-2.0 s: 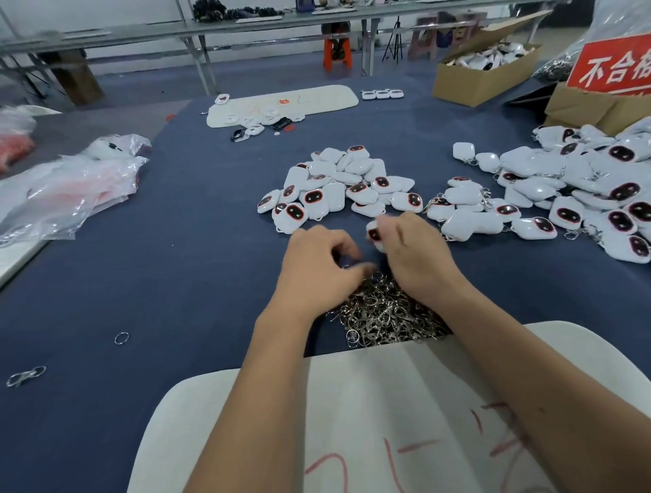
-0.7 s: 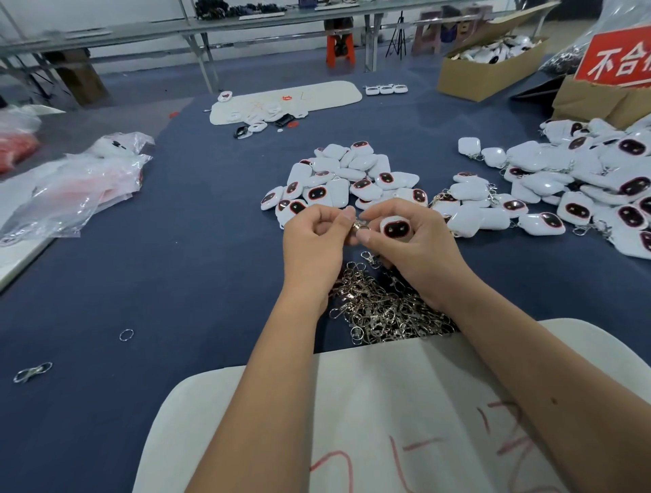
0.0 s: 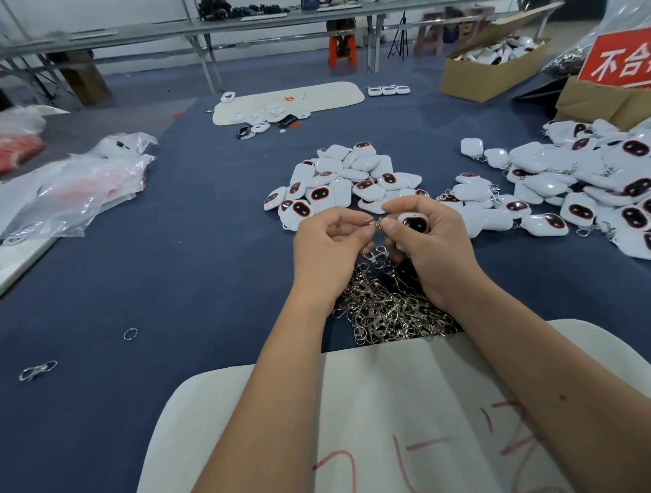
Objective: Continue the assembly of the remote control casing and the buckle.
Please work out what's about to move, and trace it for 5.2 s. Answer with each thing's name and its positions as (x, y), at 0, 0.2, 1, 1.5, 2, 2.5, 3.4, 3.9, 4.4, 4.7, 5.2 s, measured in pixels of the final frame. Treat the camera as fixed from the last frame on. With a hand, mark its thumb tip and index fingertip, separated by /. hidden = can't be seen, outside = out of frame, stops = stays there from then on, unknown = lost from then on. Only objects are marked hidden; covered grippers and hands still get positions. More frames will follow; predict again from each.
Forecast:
white remote casing with red-black button panel: (412, 225) (415, 223) (405, 219) (406, 226) (407, 229) (414, 226) (410, 229) (403, 229) stops
metal keyring buckle: (376, 224) (377, 220) (361, 223) (374, 230) (369, 219) (376, 222) (382, 222) (379, 225) (376, 219) (378, 219) (379, 230)
left hand: (369, 231)/(370, 223) (365, 224)/(368, 221) (358, 215)/(357, 221) (369, 237)/(379, 225) (358, 222)/(369, 216) (368, 220)/(372, 226) (373, 221)/(378, 228) (368, 221)/(375, 226) (367, 222)/(372, 226) (371, 223)/(375, 226) (370, 225)/(373, 232)
right hand: (383, 223)/(383, 212) (384, 221)/(387, 210) (381, 231)/(383, 207) (372, 222)/(374, 224) (372, 224)/(371, 226) (381, 220)/(376, 219) (397, 200)/(385, 201) (387, 225)/(376, 207) (378, 224)/(368, 218) (374, 226)/(373, 227) (376, 230)/(369, 226)

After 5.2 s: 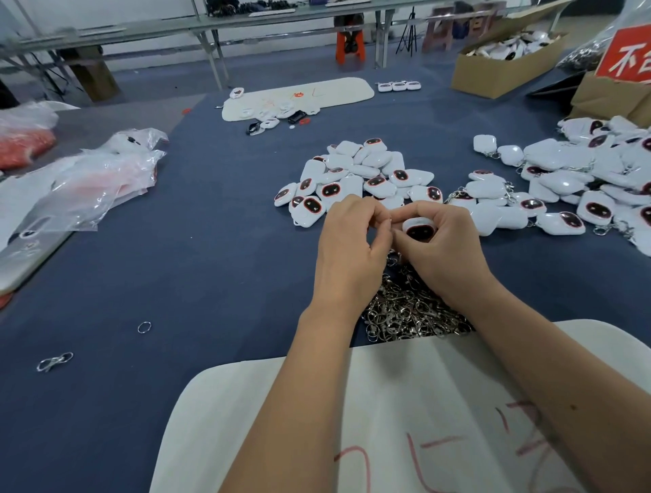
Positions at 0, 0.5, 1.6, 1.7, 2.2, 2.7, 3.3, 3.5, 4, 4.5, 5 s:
white remote casing with red-black button panel: (418, 230) (427, 227) (433, 224) (438, 221) (435, 225) (447, 211) (438, 213) (437, 214) (433, 215) stops
metal keyring buckle: (392, 227) (390, 220) (392, 220) (396, 218) (396, 218) (406, 234) (412, 240) (414, 238) (407, 234) stops
left hand: (383, 222)/(386, 228) (383, 224)/(386, 229) (374, 213)/(382, 222) (380, 211)/(388, 218) (384, 210)/(392, 219) (390, 231)/(399, 238) (393, 235)/(402, 246) (395, 234)/(404, 245) (383, 235)/(395, 242) (384, 246)/(400, 246) (383, 246)/(396, 247)
right hand: (388, 227)/(382, 223) (394, 221)/(388, 219) (397, 214)/(394, 216) (402, 209)/(399, 214) (401, 208)/(397, 217) (437, 201)/(436, 187) (428, 191)/(421, 190) (425, 193)/(419, 193) (420, 198)/(415, 204) (424, 203)/(420, 198) (422, 205)/(420, 200)

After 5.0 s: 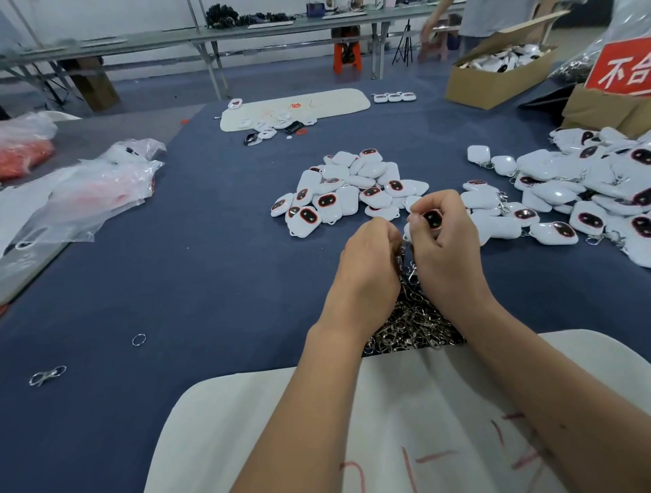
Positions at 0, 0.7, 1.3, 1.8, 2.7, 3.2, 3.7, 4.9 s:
white remote casing with red-black button panel: (425, 224) (421, 224) (406, 223) (412, 219) (409, 213) (411, 212) (411, 217) (402, 220)
metal keyring buckle: (403, 246) (406, 233) (387, 228) (384, 239) (384, 237) (383, 236) (387, 245) (378, 223)
left hand: (378, 256)/(391, 258) (392, 239)/(399, 237) (376, 227)/(384, 225) (372, 235)/(381, 238) (369, 236)/(378, 243) (370, 225)/(381, 231) (372, 235)/(382, 246) (373, 225)/(374, 217)
right hand: (417, 216)/(414, 211) (423, 212)/(419, 214) (402, 220)/(408, 209) (390, 222)/(408, 213) (399, 215)/(407, 204) (399, 213)/(407, 203) (395, 222)/(408, 211) (402, 210)/(385, 218)

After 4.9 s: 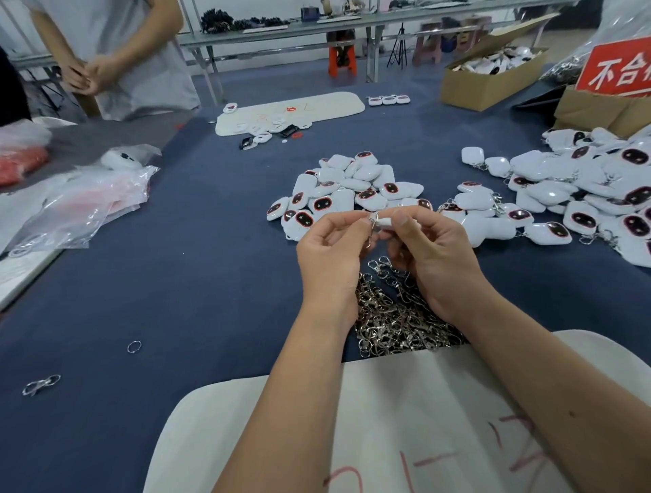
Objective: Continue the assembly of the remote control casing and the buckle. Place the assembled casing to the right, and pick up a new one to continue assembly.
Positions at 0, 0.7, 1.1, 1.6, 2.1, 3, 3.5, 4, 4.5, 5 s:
white remote casing with red-black button panel: (397, 223) (403, 224) (399, 218) (390, 225) (393, 231) (400, 222) (401, 226) (449, 211) (458, 204) (459, 210)
metal keyring buckle: (372, 226) (378, 234) (370, 230) (361, 220) (368, 238) (376, 232) (365, 246) (445, 229) stops
white remote casing with red-black button panel: (376, 214) (376, 214) (376, 214) (376, 214) (376, 214) (376, 214) (376, 214) (376, 214) (380, 226) (384, 238)
white remote casing with red-black button panel: (370, 199) (370, 199) (370, 199) (370, 199) (370, 199) (370, 199) (370, 199) (370, 199) (370, 197) (366, 218)
left hand: (368, 228)/(368, 220) (370, 240)/(376, 235) (370, 226)/(374, 224) (361, 224)/(362, 218) (361, 235)/(365, 240) (371, 233)/(372, 226) (368, 241)/(377, 242) (404, 252)/(397, 236) (414, 230)/(428, 205) (364, 259)/(392, 234)
right hand: (396, 213)/(379, 221) (394, 211)/(389, 224) (394, 211)/(387, 210) (379, 228)/(379, 212) (377, 235)/(379, 217) (391, 227)/(391, 209) (387, 230)/(394, 211) (467, 226)/(502, 197) (432, 236)/(428, 212) (380, 259)/(381, 231)

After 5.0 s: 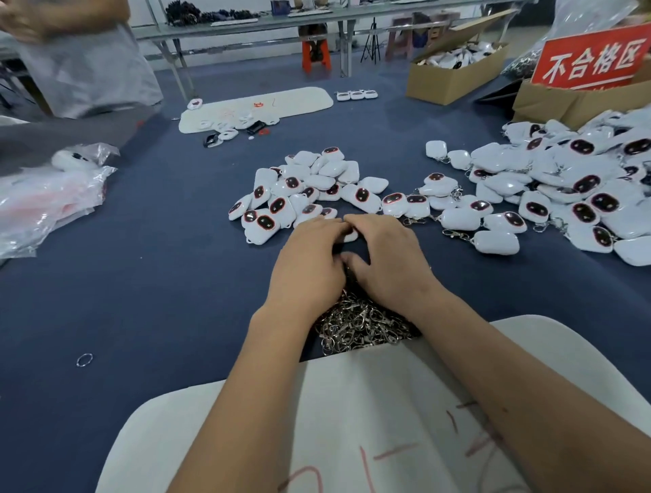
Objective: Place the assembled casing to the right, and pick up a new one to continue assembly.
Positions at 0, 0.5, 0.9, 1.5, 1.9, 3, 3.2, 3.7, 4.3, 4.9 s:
white remote casing with red-black button panel: (347, 234) (331, 253) (331, 245) (347, 244) (374, 218) (384, 231) stops
metal keyring buckle: hidden hidden hidden hidden (329, 265) (332, 232) (335, 234) (317, 233) (340, 236) (343, 246)
white remote casing with metal buckle: (395, 203) (391, 202) (382, 217) (443, 227) stops
white remote casing with red-black button panel: (324, 215) (310, 215) stops
left hand: (328, 256)/(356, 230) (328, 258)/(333, 238) (329, 248)/(331, 237) (330, 255)/(338, 239) (343, 262)/(328, 259) (320, 225)/(319, 235) (327, 227)/(321, 234) (319, 228)/(313, 224) (335, 241)/(331, 232) (330, 243)/(341, 244)
right hand: (345, 255)/(345, 227) (367, 231)/(361, 215) (364, 233)/(350, 230) (344, 241)/(352, 236) (385, 201)/(386, 209) (345, 230)/(341, 220) (344, 232)/(344, 234) (367, 223)/(360, 205) (344, 234)/(344, 236) (345, 240)/(346, 244)

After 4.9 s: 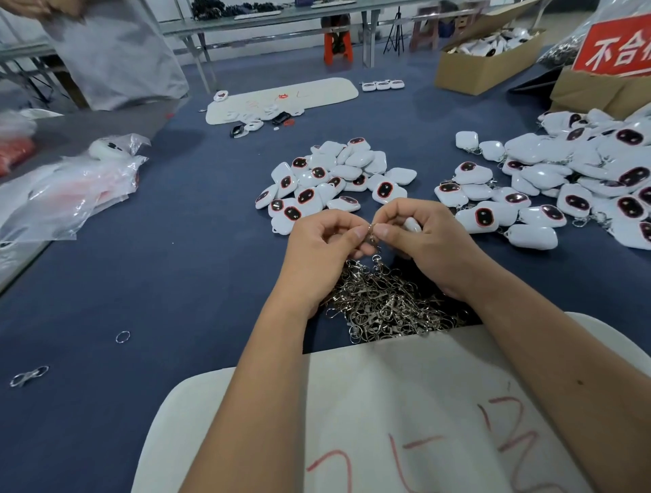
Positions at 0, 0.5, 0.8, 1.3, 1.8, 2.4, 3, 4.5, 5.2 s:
metal keyring buckle: (371, 236) (372, 237) (372, 237) (370, 233) (370, 234) (375, 229) (374, 229) (372, 220) (370, 223)
left hand: (358, 232)/(369, 233) (357, 230)/(368, 232) (360, 230)/(368, 231) (360, 227)/(367, 232) (358, 226)/(365, 234) (366, 221)/(370, 231) (361, 223)/(368, 234) (366, 225)/(370, 235) (362, 216)/(367, 217)
right hand: (374, 230)/(374, 234) (374, 229)/(374, 232) (373, 229)/(373, 232) (377, 224)/(371, 224) (379, 224)/(370, 226) (380, 222)/(373, 225) (383, 221)/(373, 223) (389, 217)/(384, 222) (383, 212)/(380, 227)

